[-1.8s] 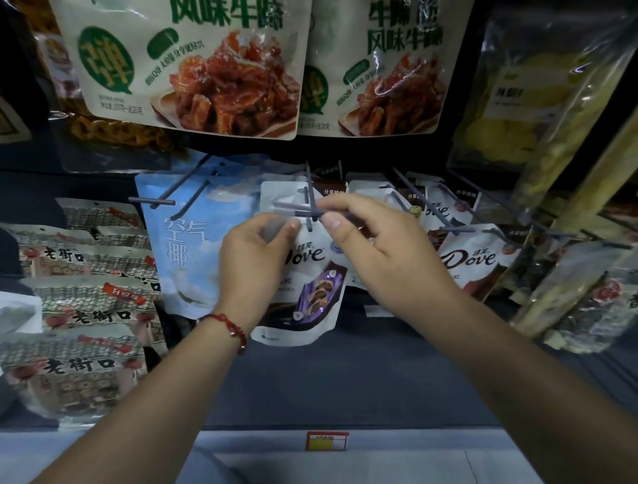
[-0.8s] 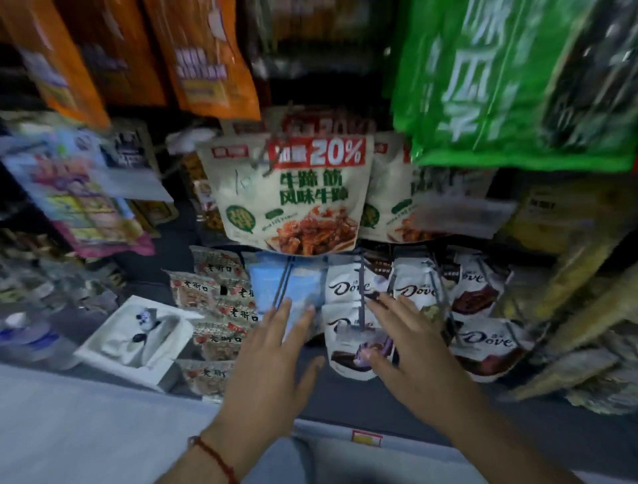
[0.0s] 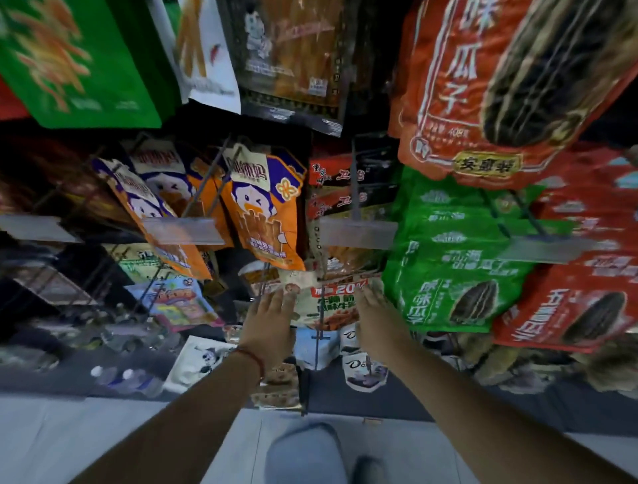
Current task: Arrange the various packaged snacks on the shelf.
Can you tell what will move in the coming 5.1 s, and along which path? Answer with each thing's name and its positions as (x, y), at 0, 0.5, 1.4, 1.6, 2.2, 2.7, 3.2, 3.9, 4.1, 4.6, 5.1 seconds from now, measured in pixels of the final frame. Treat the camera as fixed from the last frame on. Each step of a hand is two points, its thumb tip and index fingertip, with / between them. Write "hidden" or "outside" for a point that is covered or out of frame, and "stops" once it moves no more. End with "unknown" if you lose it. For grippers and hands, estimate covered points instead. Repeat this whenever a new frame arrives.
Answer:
cream beef tendon snack bag: (324, 302) (320, 302) (369, 442) (379, 421) (400, 365) (418, 366) (401, 349) (401, 348) (415, 350) stops
left hand: (292, 324)/(291, 286) (286, 308)/(298, 297) (348, 422)/(335, 428) (369, 412)/(367, 412) (398, 362)/(392, 359) (414, 349)/(410, 341) (404, 328)/(397, 328) (366, 340)/(367, 315) (374, 373)/(373, 338) (478, 377)/(446, 279) (478, 360)/(467, 276)
right hand: (361, 321)/(357, 277) (353, 293)/(347, 294) (396, 414)/(390, 413) (425, 390)/(417, 367) (419, 357)/(411, 343) (424, 354)/(423, 347) (423, 353)/(422, 346) (425, 363)/(421, 344) (428, 375)/(422, 351) (580, 391)/(602, 293) (549, 361)/(582, 279)

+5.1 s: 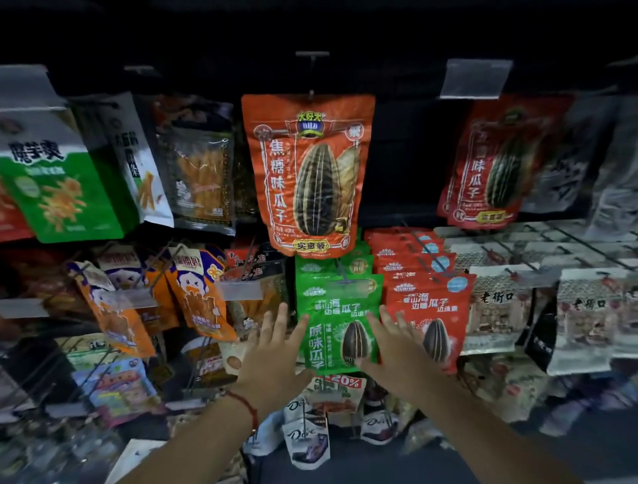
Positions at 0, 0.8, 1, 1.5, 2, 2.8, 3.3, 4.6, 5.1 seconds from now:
green sunflower seed bag: (339, 324) (339, 318) (338, 315) (334, 312) (334, 310) (329, 316) stops
left hand: (316, 361)/(304, 307) (317, 322)/(323, 283) (310, 327)/(321, 277) (333, 299)/(313, 279) (323, 300)/(307, 281) (341, 359)/(343, 309) (402, 363)/(398, 306) (416, 318)/(393, 279) (407, 347)/(403, 299)
right hand: (353, 354)/(369, 302) (351, 308)/(354, 274) (352, 304)/(364, 268) (344, 290)/(359, 291) (327, 322)/(360, 294) (358, 348)/(367, 306) (436, 339)/(448, 298) (436, 302)/(441, 290) (443, 310)/(442, 300)

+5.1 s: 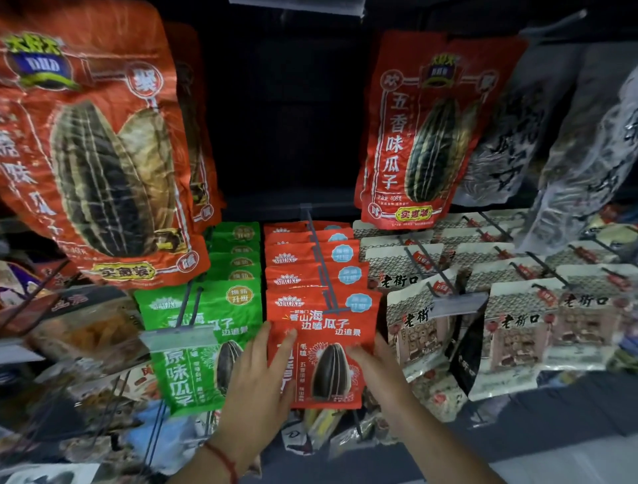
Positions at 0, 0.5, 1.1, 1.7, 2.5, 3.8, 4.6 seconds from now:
red sunflower seed bag: (322, 349) (308, 349) stops
white illustrated sunflower seed bag: (421, 327) (421, 327) (421, 327) (422, 323) (399, 313) stops
white illustrated sunflower seed bag: (518, 337) (518, 337) (518, 337) (518, 337) (518, 337) (509, 337) (496, 335)
left hand: (294, 393)/(291, 330) (337, 411)/(349, 351) (426, 389)/(407, 333) (422, 332)/(417, 287) (383, 359)/(394, 313) (528, 353)/(501, 302) (516, 348)/(490, 315)
right hand: (341, 345)/(345, 327) (385, 380)/(403, 326) (469, 364)/(462, 313) (440, 333)/(446, 279) (407, 327)/(417, 297) (567, 346)/(563, 298) (538, 338)/(547, 328)

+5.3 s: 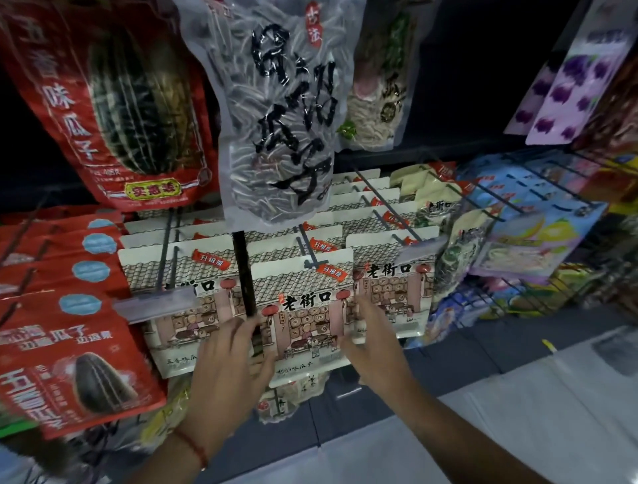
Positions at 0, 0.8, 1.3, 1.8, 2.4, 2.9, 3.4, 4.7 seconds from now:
white illustrated sunflower seed bag: (304, 317) (278, 331) stops
cream and clear black sunflower seed bag: (464, 250) (464, 250) (464, 250) (464, 250) (464, 250) (466, 247) (448, 235) (441, 240)
left hand: (277, 348)/(256, 315) (399, 336)/(392, 276) (393, 330)/(379, 277) (416, 326)/(397, 281) (481, 304)/(459, 267) (479, 278)/(452, 247) (460, 249)/(449, 232) (533, 273)/(546, 228)
right hand: (337, 335)/(350, 298) (410, 302)/(416, 251) (414, 288)/(441, 235) (429, 292)/(427, 245) (513, 286)/(508, 244) (501, 258)/(505, 214) (463, 237)/(484, 200) (601, 269)/(599, 224)

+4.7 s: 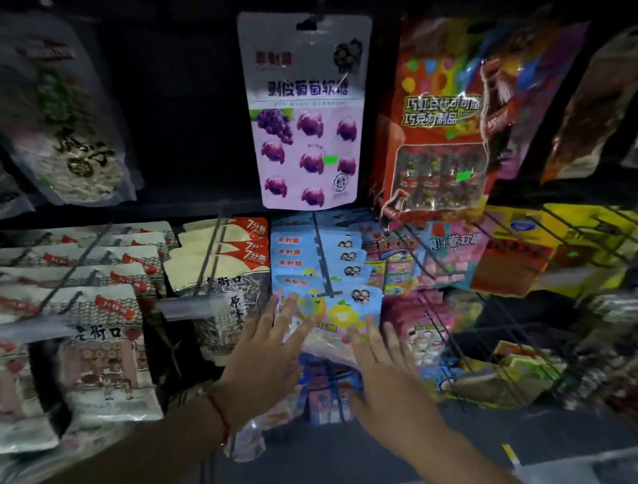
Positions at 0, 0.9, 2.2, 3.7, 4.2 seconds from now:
blue and lilac marshmallow bag: (329, 319) (319, 301) (322, 309) (340, 264) (340, 264)
blue candy machine toy bag: (271, 399) (271, 399) (271, 399) (271, 399) (270, 379)
left hand: (300, 366)/(310, 310) (309, 300)/(287, 280) (298, 324)/(283, 289) (261, 429)/(256, 397) (271, 397)/(258, 367)
right hand: (345, 379)/(354, 315) (331, 278)/(356, 278) (326, 316)/(355, 301) (281, 431)/(288, 396) (275, 394)/(288, 368)

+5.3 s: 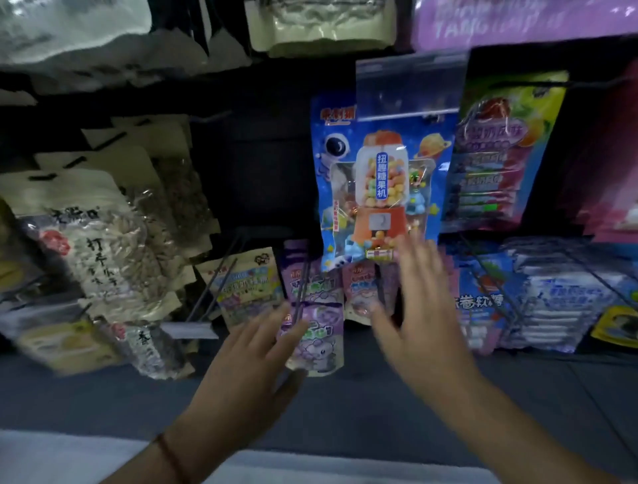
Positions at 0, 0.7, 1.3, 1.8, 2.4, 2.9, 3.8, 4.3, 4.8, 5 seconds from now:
purple grape candy pouch: (314, 339) (312, 323) (312, 297) (314, 296) (309, 300) stops
beige bag of pale seeds: (95, 245) (95, 245) (95, 245) (95, 245) (95, 245) (95, 245) (95, 245) (95, 245) (70, 240) (99, 229)
left hand: (305, 369)/(306, 316) (306, 350)/(299, 313) (309, 325)/(302, 285) (312, 313)/(298, 288) (318, 373)/(305, 329) (188, 242)/(212, 168) outside outside (75, 258)/(35, 196) (98, 238)/(60, 178)
right hand: (368, 296)/(401, 234) (316, 361)/(320, 312) (314, 319)/(333, 282) (316, 303)/(332, 289) (317, 364)/(339, 322) (286, 220)/(351, 125) outside (10, 254)/(56, 190) (77, 260)/(90, 205) (107, 237)/(133, 196)

